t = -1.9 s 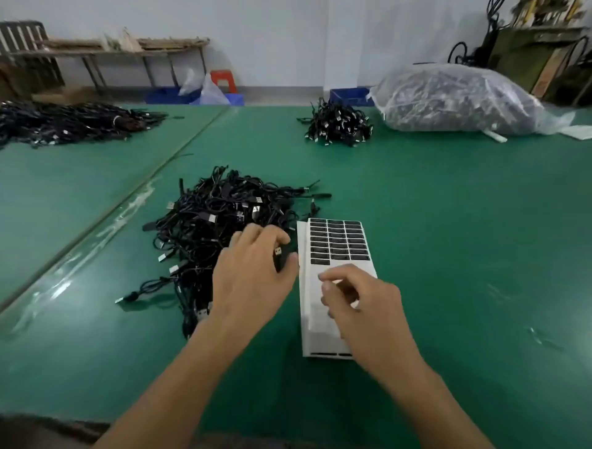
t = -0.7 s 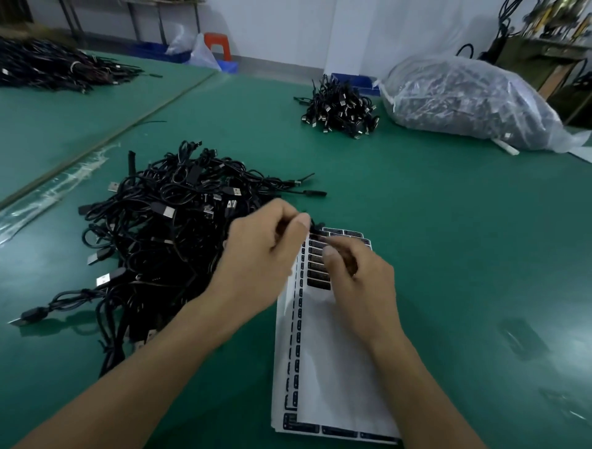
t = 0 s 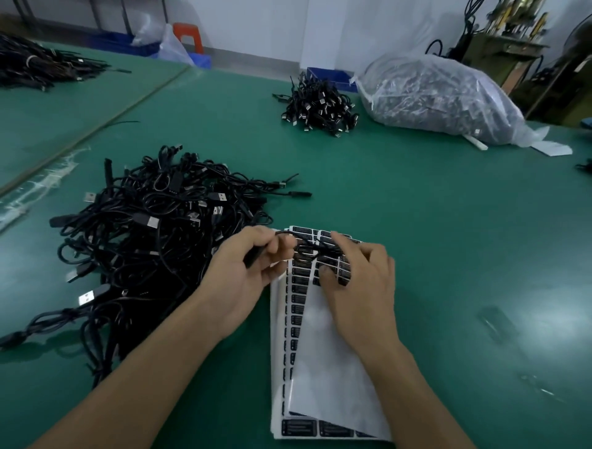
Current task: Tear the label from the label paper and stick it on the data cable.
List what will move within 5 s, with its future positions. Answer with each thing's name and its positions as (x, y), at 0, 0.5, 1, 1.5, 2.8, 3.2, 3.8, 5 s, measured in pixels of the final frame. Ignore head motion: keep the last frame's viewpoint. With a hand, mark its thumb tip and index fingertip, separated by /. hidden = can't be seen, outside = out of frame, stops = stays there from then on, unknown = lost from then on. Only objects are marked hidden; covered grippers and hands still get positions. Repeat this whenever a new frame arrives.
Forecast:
black coiled USB data cable: (310, 247) (310, 242) (323, 261) (330, 257) (339, 231) (338, 243) (305, 247) (299, 248)
half-used white label sheet: (338, 329) (344, 335) (345, 330) (345, 330) (339, 325) (335, 319) (352, 316) (339, 317)
small black label sticker: (314, 288) (314, 288) (314, 288) (314, 288) (314, 288) (314, 288) (314, 288) (320, 275)
left hand: (272, 237)/(265, 257) (293, 250)/(312, 253) (301, 275)/(319, 276) (268, 235)/(272, 227) (333, 234)/(325, 246) (333, 243)/(317, 257) (340, 292)/(305, 269) (329, 288)/(294, 270)
right hand: (324, 266)/(333, 229) (317, 269)/(336, 228) (322, 269)/(320, 241) (329, 265)/(332, 255) (338, 271)/(358, 239) (332, 275)/(370, 220) (336, 283)/(354, 233) (334, 279)/(335, 258)

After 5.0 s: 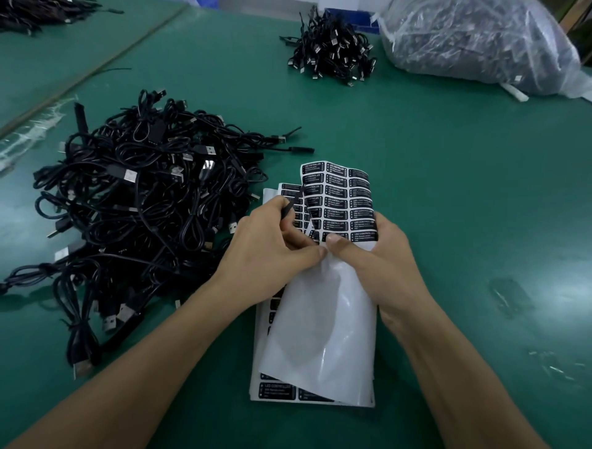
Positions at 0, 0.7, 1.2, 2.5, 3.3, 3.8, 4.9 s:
black coiled USB data cable: (289, 207) (267, 188) (272, 194) (312, 211) (314, 207) (318, 222) (319, 224)
half-used white label sheet: (328, 282) (327, 288) (328, 296) stops
small black label sticker: (312, 237) (316, 238) (318, 242) (337, 208) (325, 217) (322, 220) (321, 223)
left hand: (321, 252)/(282, 231) (296, 238)/(265, 213) (310, 240)/(271, 216) (309, 225)/(310, 218) (306, 217)/(310, 218) (315, 240)/(327, 225) (319, 246)/(326, 235)
right hand: (329, 242)/(331, 219) (313, 244)/(344, 191) (314, 245)/(319, 231) (332, 213)/(333, 207) (331, 217)/(335, 207) (331, 220)/(336, 213) (330, 220)/(335, 213)

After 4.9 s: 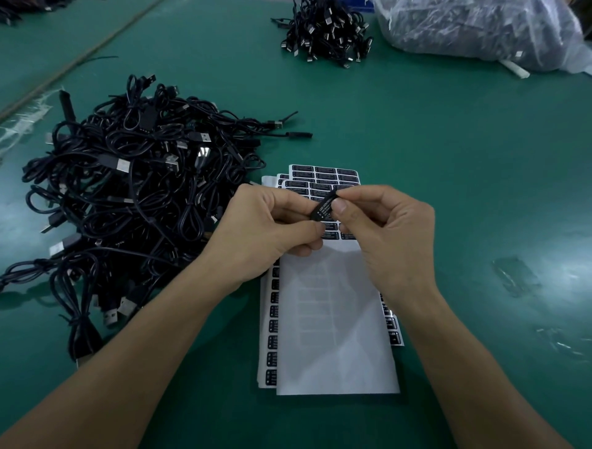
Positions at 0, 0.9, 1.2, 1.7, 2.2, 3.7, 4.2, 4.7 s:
black coiled USB data cable: (321, 208) (319, 210) (320, 210) (321, 209) (323, 207) (316, 180) (270, 209) (430, 185)
small black label sticker: (324, 206) (322, 206) (322, 206) (324, 207) (325, 204) (318, 177) (203, 110) (418, 139)
left hand: (322, 231)/(329, 219) (321, 229)/(325, 219) (322, 229)/(325, 220) (322, 229)/(327, 220) (325, 223)/(323, 221) (316, 189)/(320, 189) (213, 113)/(220, 133) (238, 163)/(237, 159)
right hand: (332, 204)/(337, 195) (331, 200)/(336, 196) (332, 199)/(336, 196) (331, 201)/(335, 197) (330, 201)/(335, 197) (338, 193)/(318, 184) (263, 222)/(259, 213) (437, 165)/(429, 143)

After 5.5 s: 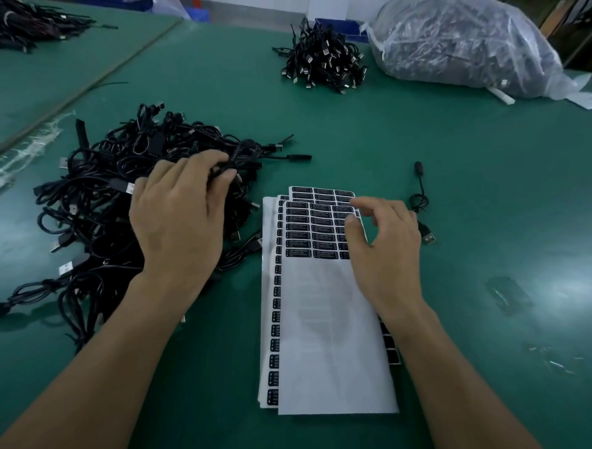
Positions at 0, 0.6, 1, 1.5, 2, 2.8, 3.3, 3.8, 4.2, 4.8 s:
black coiled USB data cable: (225, 171) (304, 204) (273, 176) (275, 204) (332, 230) (322, 220) (309, 216) (323, 226) (313, 221) (310, 221)
half-used white label sheet: (330, 299) (330, 299) (330, 299) (330, 299) (330, 299) (330, 299) (332, 302) (317, 302) stops
small black label sticker: (351, 254) (351, 254) (351, 254) (351, 254) (351, 254) (351, 254) (351, 254) (351, 254) (335, 250) (334, 249)
left hand: (225, 166)/(215, 155) (268, 176)/(286, 178) (219, 153)/(240, 165) (229, 188)/(227, 190) (327, 218)/(327, 223) (322, 228)/(313, 240) (310, 227)/(301, 237) (324, 235)/(319, 247) (344, 255)/(326, 242) (342, 247)/(305, 246)
right hand: (353, 216)/(349, 199) (317, 226)/(321, 188) (330, 219)/(325, 206) (343, 220)/(350, 211) (336, 243)/(331, 241) (325, 251)/(348, 216) (344, 236)/(354, 218) (337, 240)/(342, 235) (343, 247)/(351, 235) (334, 246)/(359, 238)

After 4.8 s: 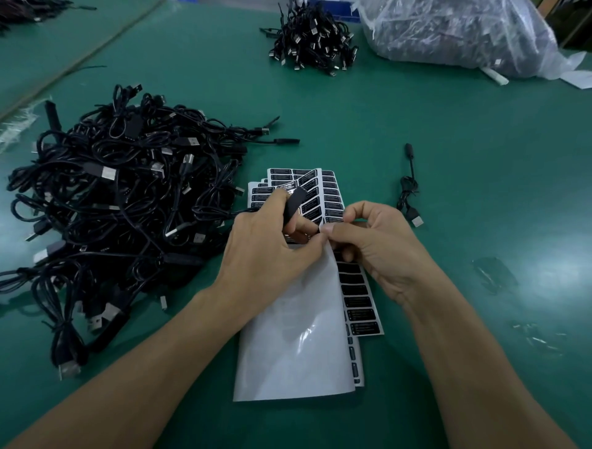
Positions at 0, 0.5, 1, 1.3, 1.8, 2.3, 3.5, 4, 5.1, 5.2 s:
black coiled USB data cable: (293, 204) (287, 200) (289, 204) (268, 197) (259, 193) (263, 195) (309, 203) stops
small black label sticker: (314, 230) (314, 229) (313, 230) (303, 237) (301, 225) (309, 215) (314, 199) (312, 202) stops
left hand: (327, 230)/(288, 229) (324, 230)/(279, 228) (316, 229)/(281, 230) (297, 225)/(269, 224) (292, 218)/(263, 220) (293, 194)/(278, 221) (314, 221)/(328, 193) (319, 221)/(330, 200) (316, 223)/(322, 205) (316, 223)/(322, 205)
right hand: (319, 229)/(343, 221) (321, 230)/(342, 221) (318, 223)/(343, 220) (332, 226)/(344, 223) (298, 229)/(314, 227) (313, 216)/(310, 225) (319, 201)/(313, 208) (317, 202)/(312, 208) (317, 204)/(310, 216) (317, 205)/(310, 216)

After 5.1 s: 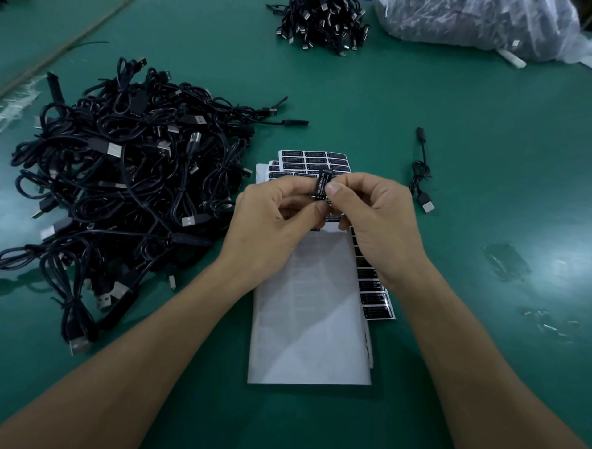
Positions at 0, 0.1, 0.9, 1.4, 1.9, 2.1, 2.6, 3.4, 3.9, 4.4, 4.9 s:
left hand: (327, 204)/(334, 185) (327, 204)/(334, 185) (320, 204)/(327, 192) (320, 203)/(330, 193) (321, 202)/(331, 191) (321, 202)/(327, 194) (323, 203)/(329, 195) stops

